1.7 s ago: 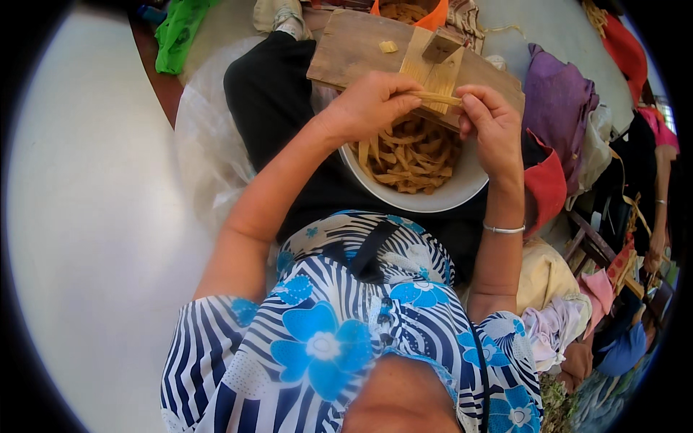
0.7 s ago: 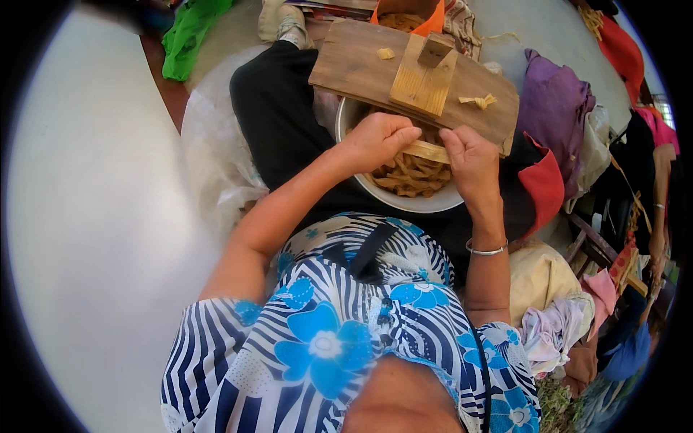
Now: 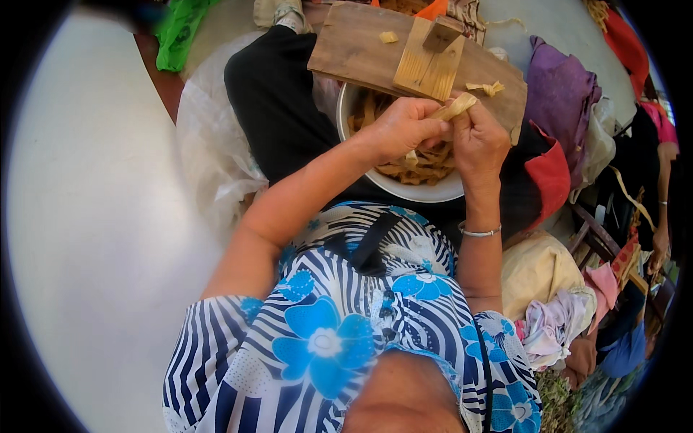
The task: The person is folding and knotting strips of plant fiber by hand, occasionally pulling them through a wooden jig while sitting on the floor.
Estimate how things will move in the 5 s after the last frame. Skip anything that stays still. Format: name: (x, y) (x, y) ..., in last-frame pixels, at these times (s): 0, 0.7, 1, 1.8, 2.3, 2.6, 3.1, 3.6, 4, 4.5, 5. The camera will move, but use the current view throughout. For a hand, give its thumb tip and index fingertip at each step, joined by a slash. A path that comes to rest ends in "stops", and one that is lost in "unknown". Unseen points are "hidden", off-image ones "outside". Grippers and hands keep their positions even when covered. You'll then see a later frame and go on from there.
tan fiber strip: (455, 107) (445, 123) (441, 128) (422, 70) (440, 125) (455, 219) (444, 98) (448, 130) (454, 112) (428, 124) (446, 110)
left hand: (446, 125)/(448, 128) (445, 122)/(446, 113) (420, 137)/(416, 143) (402, 60)/(402, 63) (429, 132)/(429, 144) (478, 154)/(464, 157) (453, 114)/(458, 109) (434, 135)/(445, 118) (444, 119)/(442, 108) (401, 122)/(407, 114) (431, 112)/(431, 109)
right hand: (457, 110)/(452, 95) (440, 126)/(436, 117) (472, 113)/(476, 99) (449, 76)/(446, 72) (452, 96)/(453, 100) (457, 226)/(444, 231) (460, 93)/(456, 85) (448, 123)/(432, 119) (451, 121)/(449, 113) (465, 119)/(475, 91) (459, 112)/(454, 110)

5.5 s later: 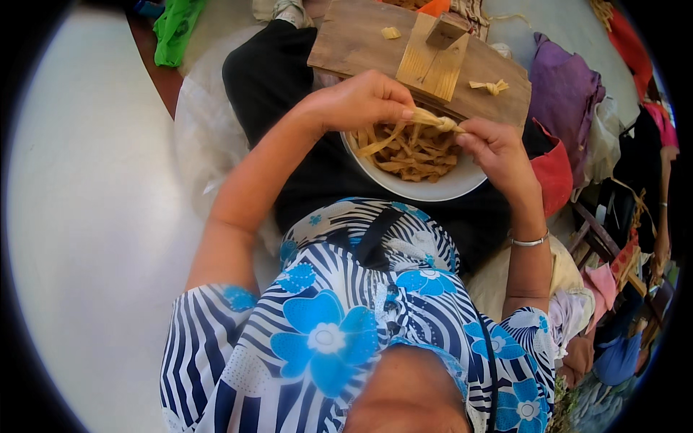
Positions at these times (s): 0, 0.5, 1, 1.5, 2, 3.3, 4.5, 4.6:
tan fiber strip: (433, 120) (434, 67) (426, 129) (477, 103) (444, 118) (437, 103) (456, 131) (469, 127)
left hand: (412, 110)/(412, 116) (411, 51)/(410, 55) (441, 117)/(439, 125) (472, 123)/(482, 119) (422, 122)/(425, 116) (424, 99)/(428, 92) (436, 95)/(435, 101) (441, 101)/(444, 104)
right hand: (463, 139)/(463, 137) (465, 87)/(466, 87) (437, 105)/(447, 112) (471, 96)/(471, 76) (443, 124)/(439, 127) (449, 105)/(440, 100) (434, 130)/(418, 134) (449, 122)/(430, 120)

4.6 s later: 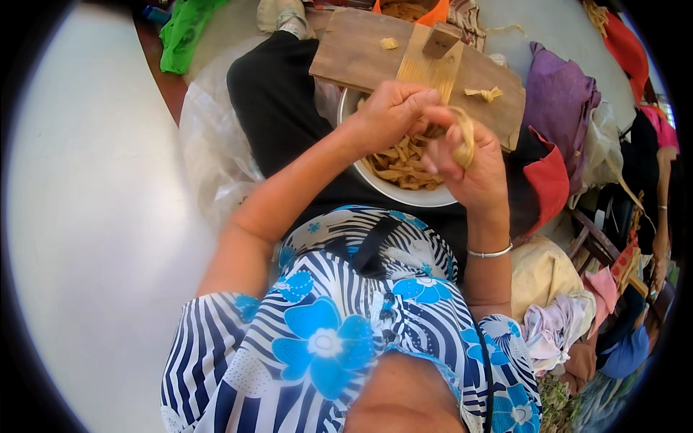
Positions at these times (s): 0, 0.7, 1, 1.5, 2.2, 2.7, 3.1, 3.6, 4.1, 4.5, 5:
tan fiber strip: (466, 132) (437, 124) (439, 138) (449, 134) (409, 88) (368, 99) (395, 137) (423, 132) (424, 124) (426, 123) (431, 122)
left hand: (439, 107)/(442, 112) (420, 131)/(423, 127) (429, 143)/(442, 126) (436, 133)/(431, 144) (392, 90)/(403, 105) (370, 83)/(387, 91) (387, 139)/(384, 132) (418, 134)/(419, 126) (414, 128)/(414, 120) (417, 135)/(416, 128) (409, 118)/(408, 130)
right hand: (446, 127)/(428, 126) (433, 129)/(428, 133) (440, 135)/(422, 126) (463, 127)/(460, 120) (406, 166)/(401, 141) (373, 171)/(365, 161) (405, 139)/(404, 130) (433, 131)/(431, 121) (428, 130)/(420, 123) (437, 130)/(428, 114) (459, 137)/(457, 131)

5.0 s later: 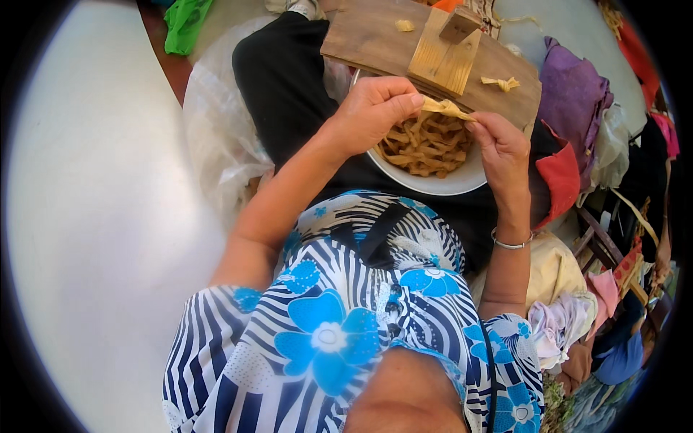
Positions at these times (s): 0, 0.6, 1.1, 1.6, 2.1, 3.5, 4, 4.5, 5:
tan fiber strip: (444, 108) (462, 94) (452, 64) (450, 52) (464, 86) (460, 67) (461, 62) (454, 57) hidden
left hand: (421, 103)/(420, 115) (453, 98)/(451, 90) (429, 60)/(430, 59) (429, 44)/(431, 43) (438, 84)/(449, 64) (442, 60)/(444, 63) (442, 57)/(445, 59) (443, 53)/(441, 53) (389, 54)/(388, 51)
right hand: (471, 125)/(470, 119) (477, 106)/(478, 100) (484, 78)/(481, 75) (476, 66)/(474, 64) (479, 84)/(466, 85) (484, 69)/(473, 60) (475, 75)/(474, 61) (468, 62)/(465, 62) (486, 92)/(490, 83)

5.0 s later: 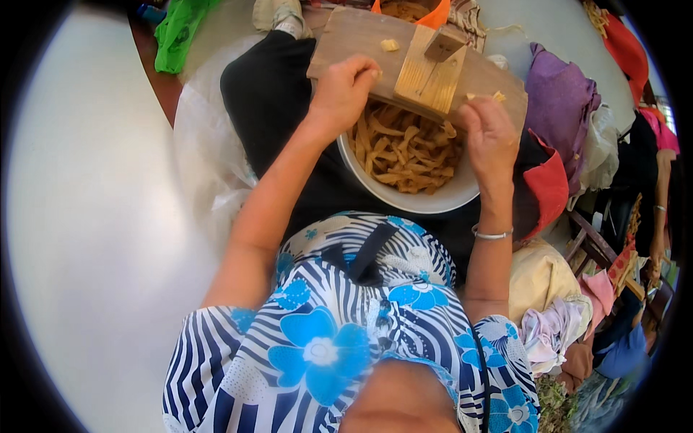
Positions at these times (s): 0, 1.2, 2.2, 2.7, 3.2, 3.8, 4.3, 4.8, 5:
long tan fiber strip: hidden (398, 149) (330, 291) (357, 187) (376, 216) (443, 197) (447, 194) (468, 189) (447, 149)
left hand: (375, 75)/(374, 72) (405, 117)/(411, 110) (216, 157)/(306, 202) (253, 206)/(307, 219) (393, 157)/(389, 152) (414, 230)/(403, 220) (366, 160)/(348, 172) (450, 190)/(457, 182) (362, 116)/(366, 129)
right hand: (471, 109)/(475, 100) (405, 168)/(401, 168) (430, 184)/(401, 187) (423, 163)/(412, 155) (417, 194)/(414, 194) (460, 183)/(461, 172) (607, 221)/(607, 217) (475, 196)/(476, 190) (511, 205)/(512, 203)

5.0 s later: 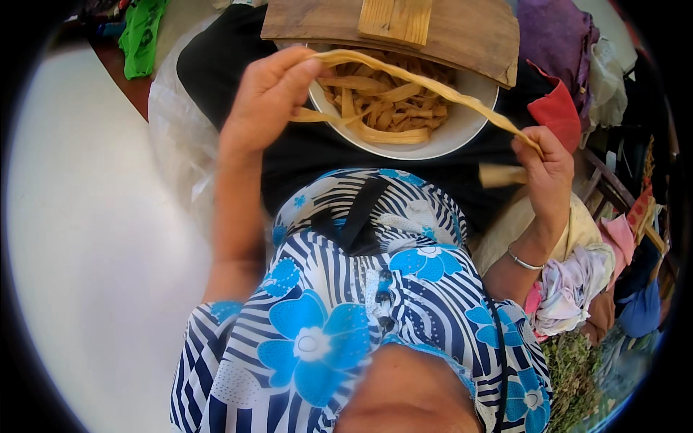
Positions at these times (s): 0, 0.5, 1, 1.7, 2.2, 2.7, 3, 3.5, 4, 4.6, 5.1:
long tan fiber strip: (428, 83) (451, 125) (458, 95) (465, 37) (448, 63) (439, 59) (438, 75) (433, 59) (430, 67) (423, 57) (406, 15)
left hand: (318, 63)/(329, 77) (428, 125)/(447, 84) (430, 85)/(421, 85) (460, 60)/(464, 64) (426, 68)/(421, 63) (430, 87)/(429, 92) (412, 77)/(420, 67) (434, 62)/(430, 54) (405, 79)/(406, 92) (403, 51)/(400, 50) (380, 10)/(383, 12)
right hand: (516, 142)/(517, 140) (463, 137)/(458, 132) (470, 77)/(468, 96) (461, 43)/(456, 16) (453, 67)/(443, 64) (450, 50)/(438, 39) (428, 72)/(418, 81) (429, 65)/(421, 55) (453, 51)/(448, 40) (442, 57)/(432, 55) (434, 20)/(430, 23)

